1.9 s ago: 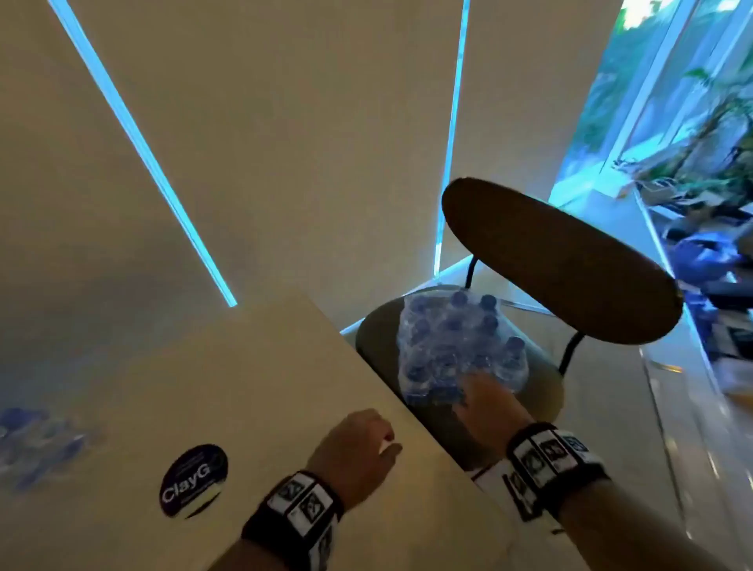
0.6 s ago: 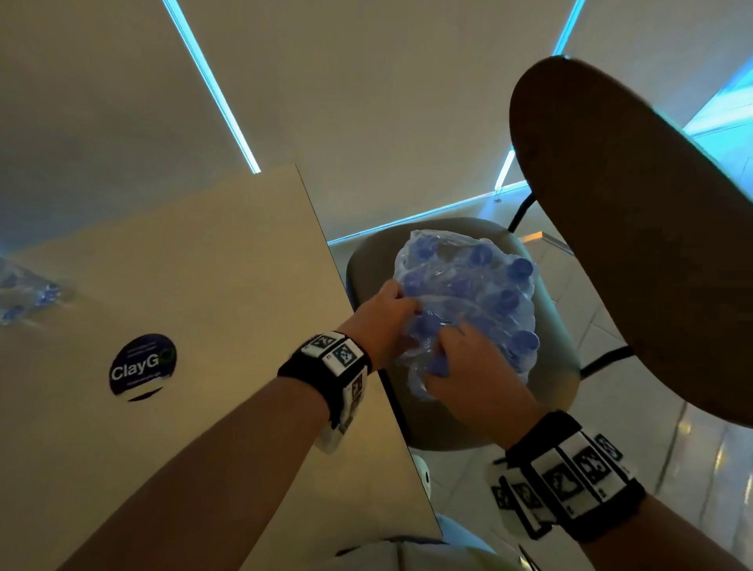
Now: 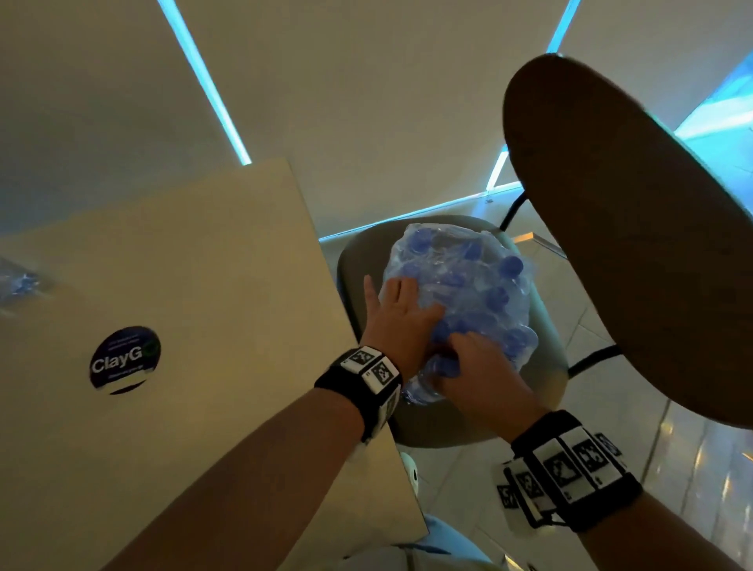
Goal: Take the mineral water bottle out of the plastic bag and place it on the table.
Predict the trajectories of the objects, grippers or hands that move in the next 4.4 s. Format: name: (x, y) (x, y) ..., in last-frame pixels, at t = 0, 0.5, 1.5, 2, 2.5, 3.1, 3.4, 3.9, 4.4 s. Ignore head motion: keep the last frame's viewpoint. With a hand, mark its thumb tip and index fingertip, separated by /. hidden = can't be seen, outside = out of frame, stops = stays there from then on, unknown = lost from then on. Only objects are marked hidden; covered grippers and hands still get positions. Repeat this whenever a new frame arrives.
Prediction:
small water bottle with blue cap: (421, 347) (186, 413) outside stops
small water bottle with blue cap: (433, 377) (251, 431) hidden hidden hidden (1, 436) stops
small water bottle with blue cap: hidden hidden hidden hidden (476, 320) (372, 392) (100, 487) outside outside
small water bottle with blue cap: hidden hidden hidden (441, 348) (498, 351) (443, 394) (218, 466) outside hidden
left hand: (439, 351)/(437, 317) (177, 422)/(164, 395) outside (390, 392)/(387, 391) (488, 351)/(499, 309) (375, 400)/(369, 373) (116, 504)/(110, 466) outside outside
right hand: (437, 369)/(437, 358) (226, 455)/(234, 434) (51, 405)/(102, 391) (460, 352)/(458, 352) (512, 357)/(525, 308) (472, 399)/(465, 391) (229, 485)/(220, 461) outside (112, 427)/(147, 404)

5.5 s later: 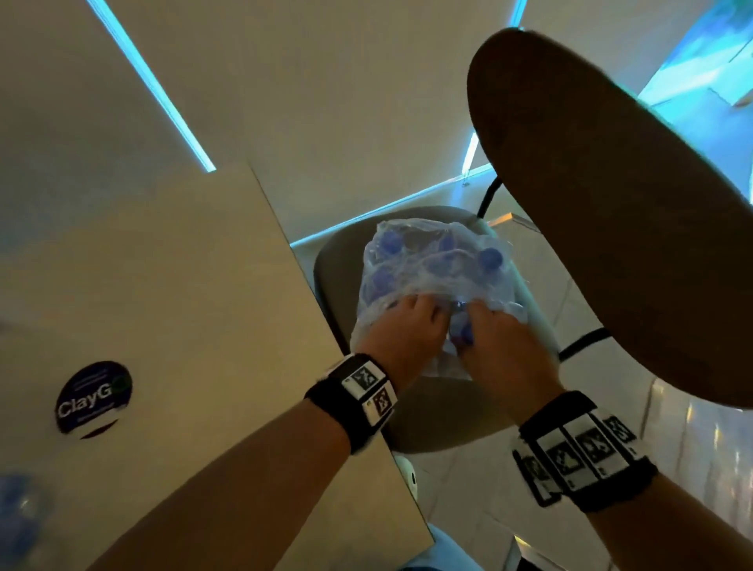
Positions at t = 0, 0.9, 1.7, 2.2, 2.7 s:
small water bottle with blue cap: (462, 330) (106, 458) (71, 456) stops
left hand: (433, 337)/(436, 309) outside (293, 434)/(295, 428) (455, 296)/(458, 263) (454, 305)/(451, 291)
right hand: (459, 331)/(471, 327) (7, 487)/(21, 475) (399, 345)/(407, 325) (454, 290)/(500, 240) (456, 311)/(464, 311)

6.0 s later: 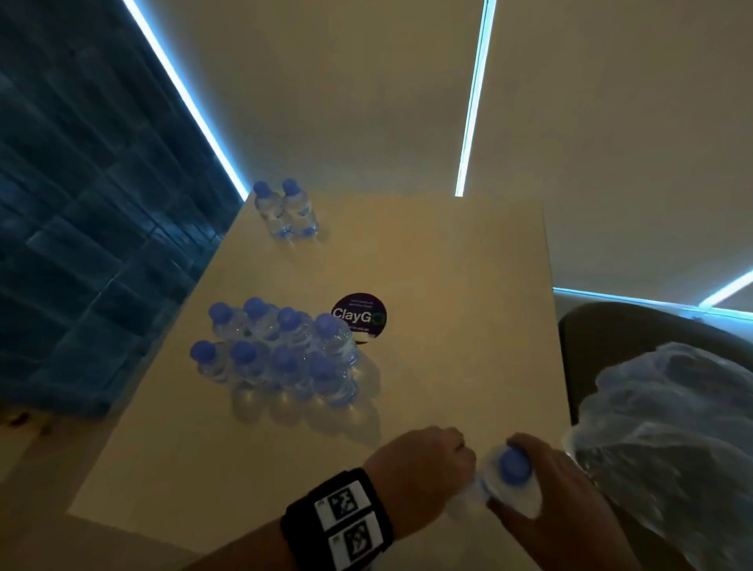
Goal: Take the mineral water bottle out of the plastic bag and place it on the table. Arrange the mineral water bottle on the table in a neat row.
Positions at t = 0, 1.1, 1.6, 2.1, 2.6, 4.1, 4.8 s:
small water bottle with blue cap: (228, 321) (228, 321) (234, 288) (316, 217) (322, 211) (321, 197) (321, 197)
small water bottle with blue cap: (262, 319) (262, 319) (271, 290) (344, 217) (345, 213) (347, 203) (347, 203)
small water bottle with blue cap: (295, 330) (295, 330) (295, 330) (295, 330) (295, 330) (248, 238) (259, 214)
small water bottle with blue cap: (334, 339) (334, 339) (334, 339) (334, 339) (334, 339) (281, 243) (286, 220)
small water bottle with blue cap: (468, 494) hidden hidden (387, 347) stops
small water bottle with blue cap: (509, 479) hidden (374, 367) stops
left hand: (444, 473)/(447, 472) (223, 313)/(231, 290) (226, 271)/(225, 272) (309, 202)/(303, 205) (320, 192)/(319, 189) (245, 228)/(232, 224) (217, 258)/(218, 248)
right hand: (489, 523)/(503, 448) (246, 304)/(250, 280) (268, 278)/(275, 273) (338, 201)/(341, 199) (340, 195)/(346, 189) (275, 222)/(280, 223) (257, 249)/(266, 233)

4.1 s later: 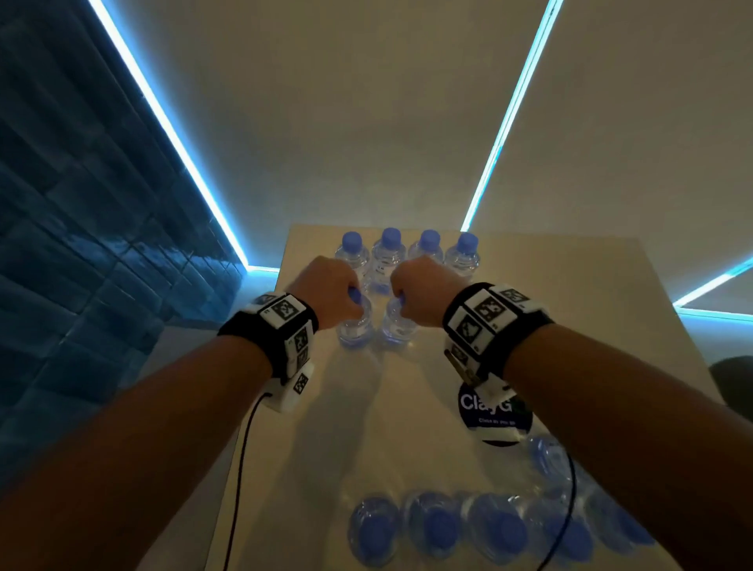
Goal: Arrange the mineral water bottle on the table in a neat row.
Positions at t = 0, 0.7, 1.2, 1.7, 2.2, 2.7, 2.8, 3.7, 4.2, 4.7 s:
small water bottle with blue cap: (374, 530) (374, 530) (380, 527) (433, 337) (437, 301) (443, 299) (455, 302) (503, 302) stops
small water bottle with blue cap: (434, 524) (434, 524) (417, 518) (492, 354) (472, 307) (476, 302) (483, 304) stops
small water bottle with blue cap: (354, 318) (358, 282) stops
small water bottle with blue cap: (398, 320) (401, 288) stops
small water bottle with blue cap: (499, 527) (499, 527) (499, 527) (499, 527) (499, 527) (499, 527) (499, 527) (493, 380) (550, 291) (512, 279)
small water bottle with blue cap: (553, 459) (553, 459) (553, 459) (553, 459) (553, 459) (553, 459) (553, 459) (588, 376) (582, 296) (539, 283)
left hand: (358, 308)/(343, 306) (387, 386)/(371, 363) (398, 558)/(389, 533) (435, 330)/(425, 335) (445, 281)/(438, 281) (445, 280)/(442, 264) (455, 284)/(452, 266) (524, 394)/(507, 366) (562, 275)/(548, 261) (510, 257)/(510, 253)
right hand: (403, 299)/(405, 298) (432, 361)/(427, 330) (440, 524)/(443, 504) (498, 343)/(515, 339) (484, 289)/(489, 295) (486, 289)/(491, 271) (509, 310)/(508, 287) (633, 365)/(624, 363) (599, 279)/(614, 278) (541, 265)/(556, 261)

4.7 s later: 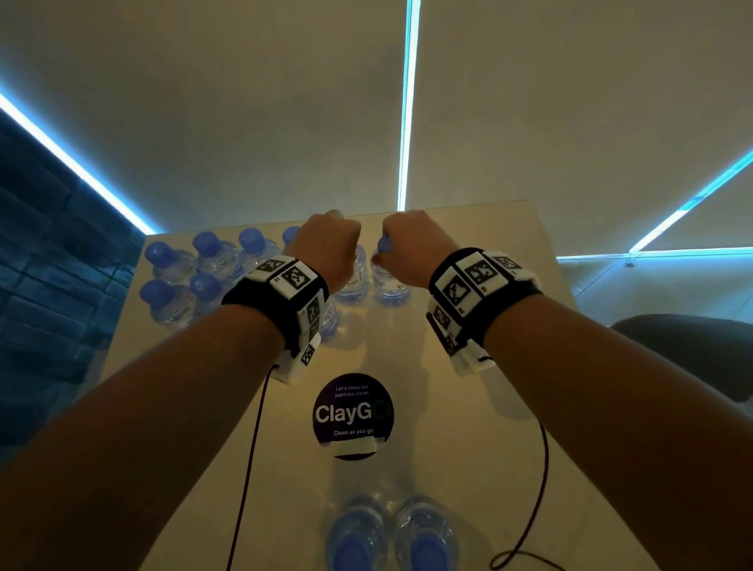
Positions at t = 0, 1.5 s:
small water bottle with blue cap: (352, 273) (333, 281)
small water bottle with blue cap: (356, 539) (354, 385)
small water bottle with blue cap: (389, 272) (379, 285)
small water bottle with blue cap: (425, 538) (422, 377)
left hand: (342, 249)/(345, 244) (354, 387)/(350, 370)
right hand: (377, 254)/(391, 248) (431, 382)/(434, 373)

